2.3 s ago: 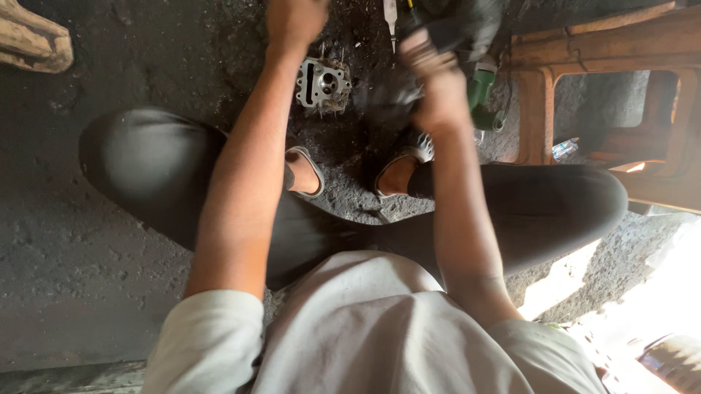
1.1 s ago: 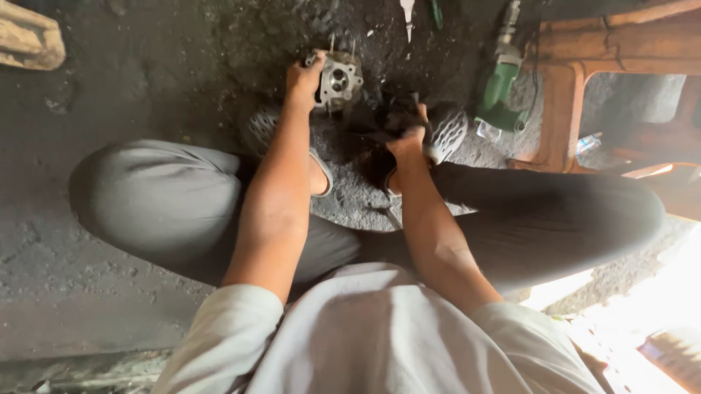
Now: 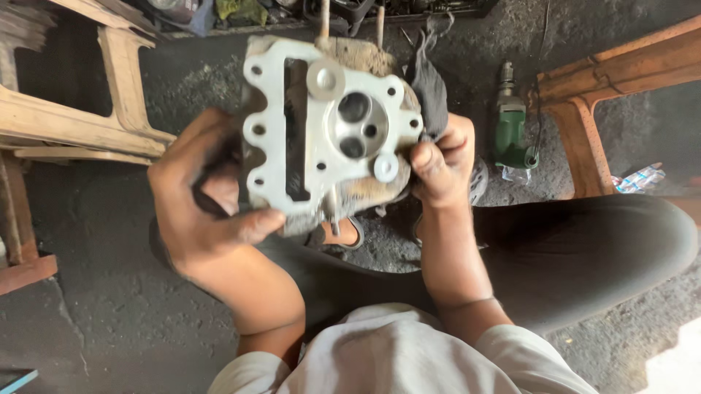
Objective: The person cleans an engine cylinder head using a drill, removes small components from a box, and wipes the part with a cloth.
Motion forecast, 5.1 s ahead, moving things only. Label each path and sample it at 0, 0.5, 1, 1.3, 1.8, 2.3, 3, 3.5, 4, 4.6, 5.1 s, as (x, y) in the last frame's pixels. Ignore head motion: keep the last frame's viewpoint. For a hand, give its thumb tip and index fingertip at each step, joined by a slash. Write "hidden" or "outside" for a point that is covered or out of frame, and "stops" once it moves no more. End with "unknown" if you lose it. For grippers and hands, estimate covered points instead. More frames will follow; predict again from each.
metal engine cylinder head: (326, 129) (332, 171) (328, 181) (310, 192) (298, 197) (312, 209) (314, 192) (320, 199) (317, 200) (315, 199) (308, 183)
dark cloth rag: (428, 90) (441, 107) (444, 113) (417, 110) (409, 116) (440, 143) (464, 168) (433, 124) (429, 122) (430, 128) (414, 114)
larger engine valve: (324, 79) (340, 136) (334, 164) (311, 139) (296, 141) (314, 200) (310, 139) (322, 150) (326, 166) (321, 177) (303, 130)
smaller engine valve: (386, 167) (397, 206) (391, 215) (389, 211) (379, 217) (380, 251) (371, 255) (398, 227) (392, 225) (384, 231) (378, 210)
left hand: (279, 216)/(253, 135) (294, 285)/(213, 163) (289, 281)/(183, 182) (270, 310)/(204, 185) (268, 328)/(207, 186) (265, 319)/(210, 176) (214, 267)/(239, 178) (292, 327)/(225, 184) (298, 313)/(219, 193) (283, 319)/(200, 190) (268, 300)/(206, 171)
right hand: (423, 157)/(399, 140) (434, 189)/(409, 149) (425, 193)/(405, 152) (422, 187)/(387, 170) (413, 194)/(377, 167) (417, 232)/(393, 205) (432, 261)/(411, 214) (433, 202)/(402, 180) (419, 199)/(386, 178) (413, 203)/(384, 181) (409, 189)/(378, 171)

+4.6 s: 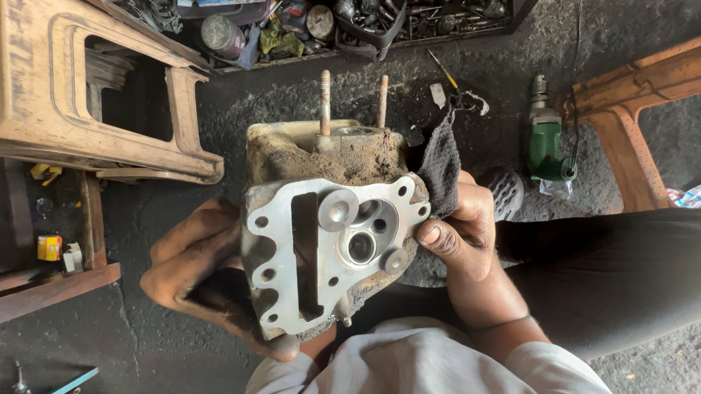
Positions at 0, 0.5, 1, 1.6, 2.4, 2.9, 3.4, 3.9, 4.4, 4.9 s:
metal engine cylinder head: (331, 232) (325, 217) (323, 169) (367, 145) (377, 165) (368, 167) (366, 158) (357, 166) (340, 180) (340, 180)
dark cloth rag: (440, 164) (425, 150) (425, 118) (397, 158) (411, 133) (380, 147) (391, 150) (395, 143) (407, 151) (370, 144)
larger engine valve: (337, 210) (322, 167) (316, 126) hidden hidden hidden hidden hidden hidden hidden
smaller engine valve: (395, 262) (391, 240) (373, 200) hidden hidden hidden hidden hidden hidden hidden
left hand: (301, 341)/(232, 223) (289, 323)/(238, 204) (266, 227)/(258, 182) (352, 115)/(342, 136) (362, 117)/(354, 117) (367, 168)/(375, 184) (373, 168)/(381, 183) (371, 167)/(382, 183) (358, 143)/(348, 152) (330, 117)/(331, 116)
right hand: (422, 236)/(398, 211) (420, 222)/(393, 201) (404, 185)/(389, 165) (386, 158)/(385, 156) (390, 157)/(394, 149) (377, 159)/(384, 157) (374, 170)/(378, 169) (385, 170)/(386, 161) (409, 128)/(403, 138) (388, 140)/(387, 139)

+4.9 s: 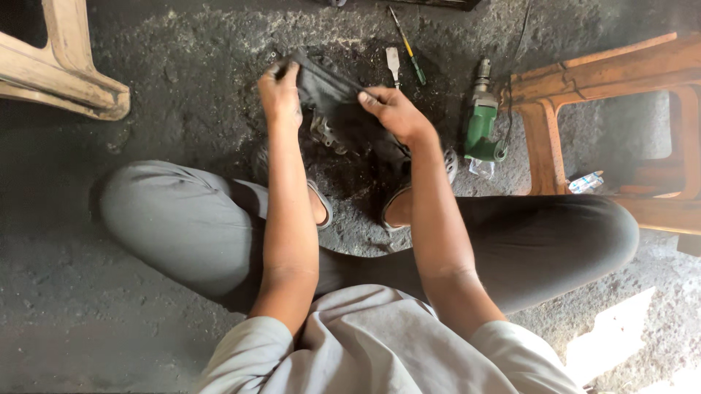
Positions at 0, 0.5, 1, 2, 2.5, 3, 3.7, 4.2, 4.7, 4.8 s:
dark cloth rag: (337, 101) (342, 80) (383, 93) (375, 112) (283, 106) (302, 78) (334, 75) (307, 8) hidden hidden
smaller engine valve: hidden hidden hidden hidden hidden hidden (331, 97) (341, 106) (372, 85) (373, 91)
left hand: (296, 61)/(297, 60) (318, 21)/(319, 4) (371, 60)/(393, 70) (366, 99)/(374, 105) (281, 86)/(268, 91) (289, 78)/(283, 77) (325, 82)/(322, 87) outside outside (286, 49)/(283, 60)
right hand: (360, 98)/(356, 98) (351, 102)/(350, 107) (398, 51)/(388, 51) (389, 91)/(391, 86) (368, 141)/(372, 139) (342, 138)/(355, 138) (348, 100)/(334, 91) (352, 108)/(338, 100) (371, 86)/(371, 79) (374, 92)/(376, 88)

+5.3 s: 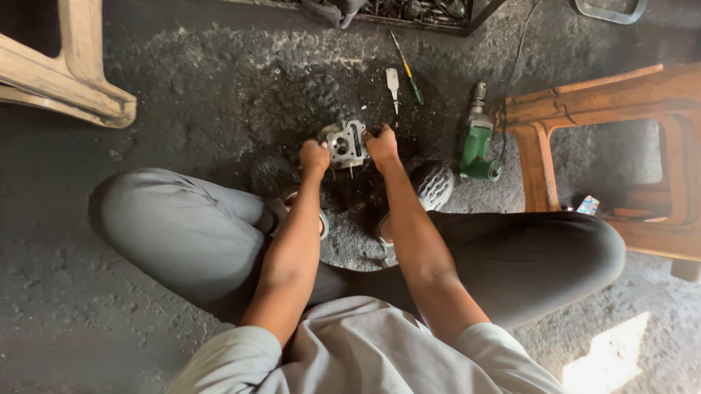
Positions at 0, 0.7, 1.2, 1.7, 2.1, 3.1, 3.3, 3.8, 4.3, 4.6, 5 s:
left hand: (326, 143)/(319, 147) (334, 138)/(344, 152) (331, 140)/(337, 153) (330, 140)/(340, 151) stops
right hand: (364, 134)/(369, 130) (362, 123)/(358, 126) (356, 129)/(354, 133) (346, 134)/(347, 127) (347, 165)/(343, 138) (348, 153)/(346, 138) (347, 146)/(346, 141) stops

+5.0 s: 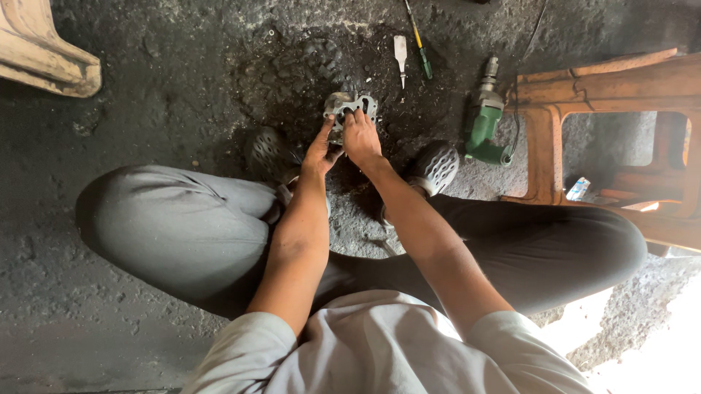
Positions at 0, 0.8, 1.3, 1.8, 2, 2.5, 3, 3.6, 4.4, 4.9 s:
right hand: (350, 126)/(349, 122) (339, 124)/(346, 114) (356, 96)/(361, 86) (350, 116)/(352, 103) (345, 118)/(346, 103) (357, 137)/(352, 108) (357, 140)/(351, 113) (348, 128)/(347, 124) (348, 124)/(349, 117) (348, 124)/(348, 116)

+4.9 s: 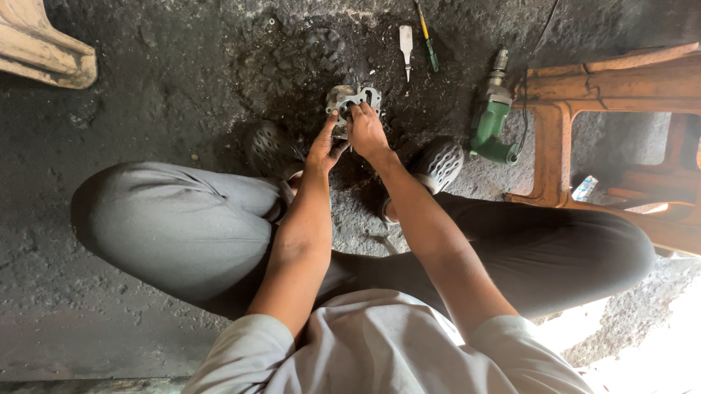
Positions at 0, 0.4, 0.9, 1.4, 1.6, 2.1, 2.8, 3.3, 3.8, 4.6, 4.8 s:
right hand: (350, 119)/(351, 111) (351, 118)/(352, 111) (351, 118)/(353, 111) (352, 118)/(353, 112) (353, 118)/(353, 112) (354, 119)/(353, 111) (354, 118)/(353, 111) (351, 84)/(355, 82) (356, 99)/(359, 90) (355, 109)/(354, 96) (355, 109)/(355, 96)

